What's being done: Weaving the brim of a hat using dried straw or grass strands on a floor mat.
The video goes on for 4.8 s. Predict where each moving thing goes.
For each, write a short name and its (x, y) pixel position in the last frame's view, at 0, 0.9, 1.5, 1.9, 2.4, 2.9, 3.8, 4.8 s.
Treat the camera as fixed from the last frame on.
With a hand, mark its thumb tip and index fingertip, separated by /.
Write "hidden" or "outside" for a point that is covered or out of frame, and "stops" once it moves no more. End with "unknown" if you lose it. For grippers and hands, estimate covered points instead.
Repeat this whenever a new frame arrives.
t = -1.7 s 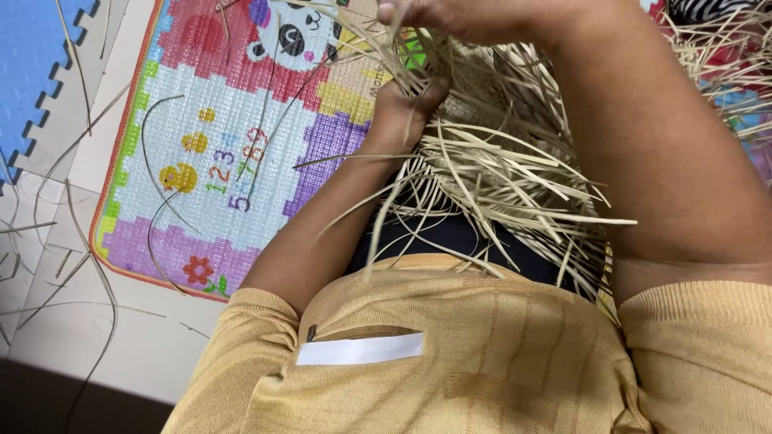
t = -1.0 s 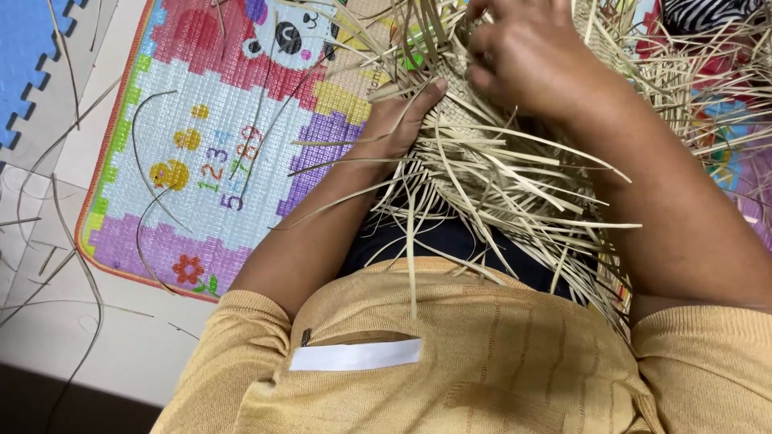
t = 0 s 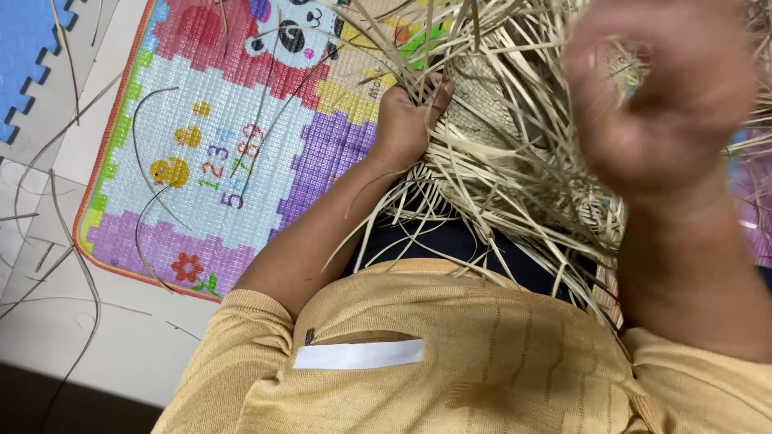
left hand: (452, 89)/(447, 90) (438, 79)/(440, 106) (438, 91)/(440, 99) (442, 94)/(445, 95) (441, 86)/(441, 103) (435, 99)/(436, 112) (443, 94)/(421, 121) (408, 137)/(407, 142)

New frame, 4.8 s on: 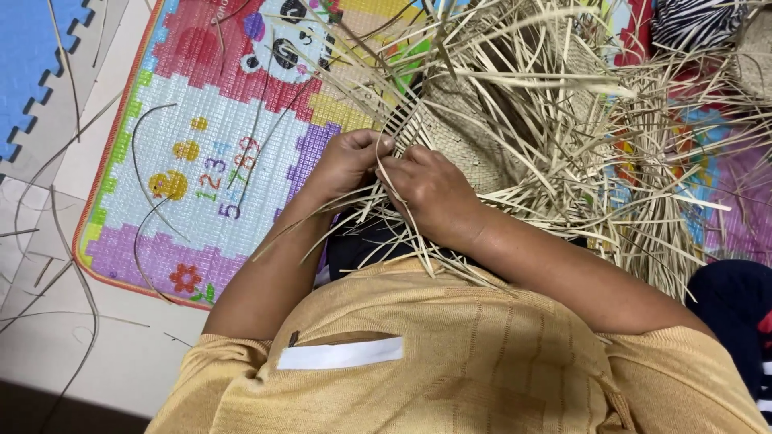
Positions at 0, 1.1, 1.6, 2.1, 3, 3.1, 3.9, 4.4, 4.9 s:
right hand: (387, 184)/(382, 174) (450, 115)/(454, 93) (408, 138)/(400, 142) (405, 132)/(406, 128) (416, 127)/(415, 121) (408, 110)/(417, 123) (428, 142)/(410, 138) (420, 145)/(413, 142) (406, 124)/(402, 122)

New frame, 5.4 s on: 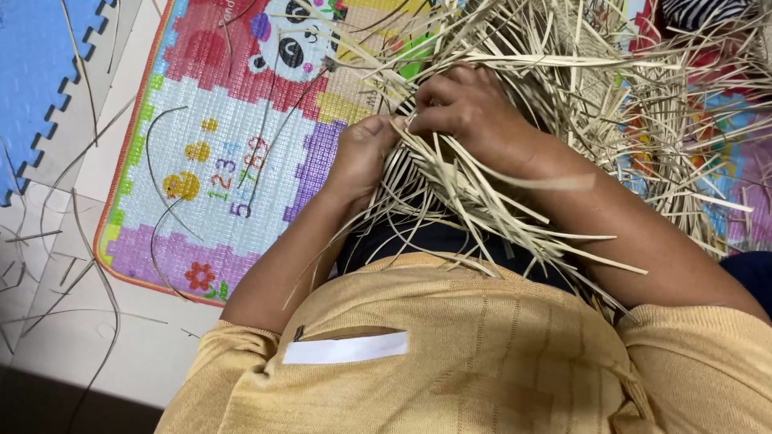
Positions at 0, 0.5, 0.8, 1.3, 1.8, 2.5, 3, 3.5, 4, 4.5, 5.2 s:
partly woven straw hat: (507, 108) (508, 105) (505, 100) (510, 111) (508, 126) (506, 115) (515, 104) (500, 106) (504, 115) (507, 118) (524, 118)
left hand: (402, 130)/(404, 136) (405, 120)/(403, 130) (407, 126)/(412, 129) (415, 126)/(413, 133) (384, 149)/(385, 134) (402, 132)/(398, 135) (406, 130)/(402, 145) (398, 131)/(399, 146) (394, 136)/(394, 152) (392, 134)/(394, 148) (416, 145)/(418, 148)
right hand: (421, 134)/(407, 136) (423, 136)/(412, 134) (411, 138)/(413, 125) (438, 138)/(419, 112) (599, 142)/(595, 125) (521, 176)/(529, 155) (531, 172)/(531, 151) (602, 151)/(600, 122) (528, 176)/(533, 152) (532, 177)/(536, 155) (621, 161)/(619, 125)

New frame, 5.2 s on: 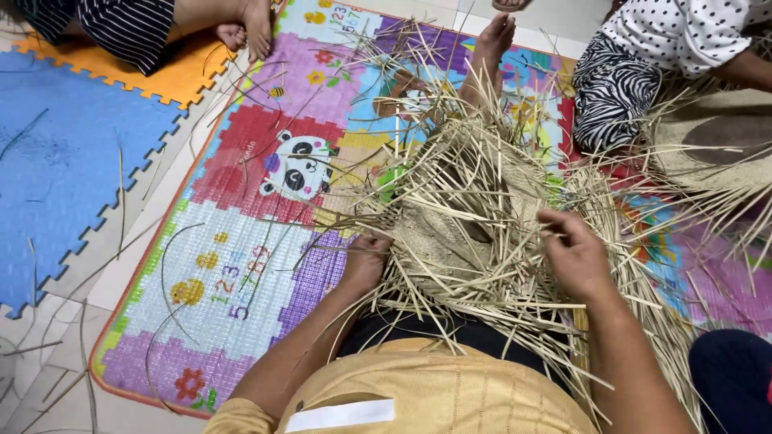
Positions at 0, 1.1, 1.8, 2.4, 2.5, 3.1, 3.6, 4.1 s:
partly woven straw hat: (473, 217) (470, 210) (472, 212) (470, 209) (472, 204) (475, 209) (475, 212) (459, 209)
left hand: (390, 241)/(392, 244) (384, 236)/(386, 241) (388, 237)/(391, 244) (390, 235)/(391, 242) (388, 234)/(390, 243) (389, 235)/(389, 239) (390, 235)/(389, 245) (368, 223)/(370, 223)
right hand: (546, 244)/(538, 218) (487, 269)/(467, 257) (428, 356)/(424, 362) (470, 316)/(434, 308) (489, 319)/(443, 298) outside outside (457, 303)/(418, 290)

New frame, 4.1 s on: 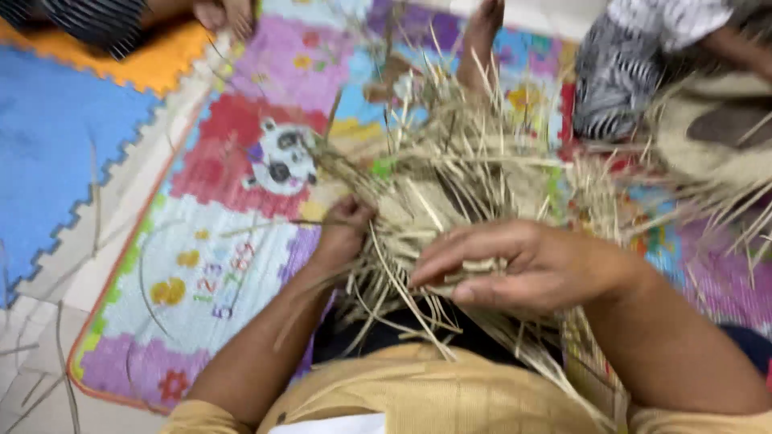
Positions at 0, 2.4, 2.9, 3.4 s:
partly woven straw hat: (464, 199) (467, 216) (467, 205) (464, 199)
left hand: (371, 210)/(374, 210) (374, 243)/(370, 261) (375, 229)/(374, 241) (375, 227)/(373, 238)

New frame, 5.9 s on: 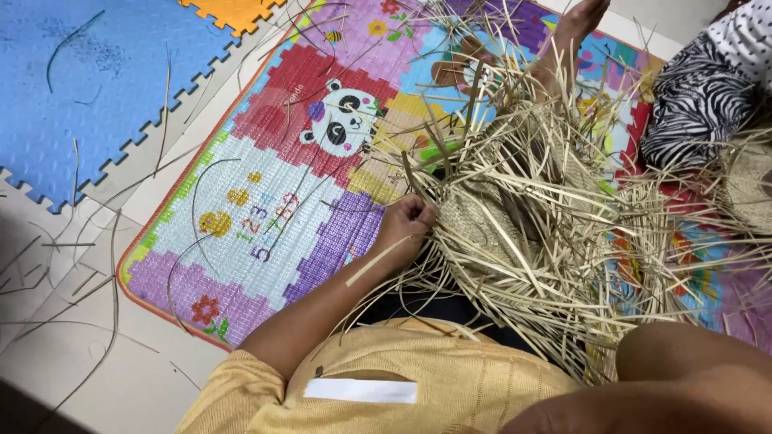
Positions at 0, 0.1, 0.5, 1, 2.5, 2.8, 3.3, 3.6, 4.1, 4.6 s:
left hand: (435, 210)/(434, 220) (435, 209)/(434, 220) (437, 210)/(431, 221) (438, 207)/(439, 213) (437, 199)/(437, 204) (436, 202)/(439, 209) stops

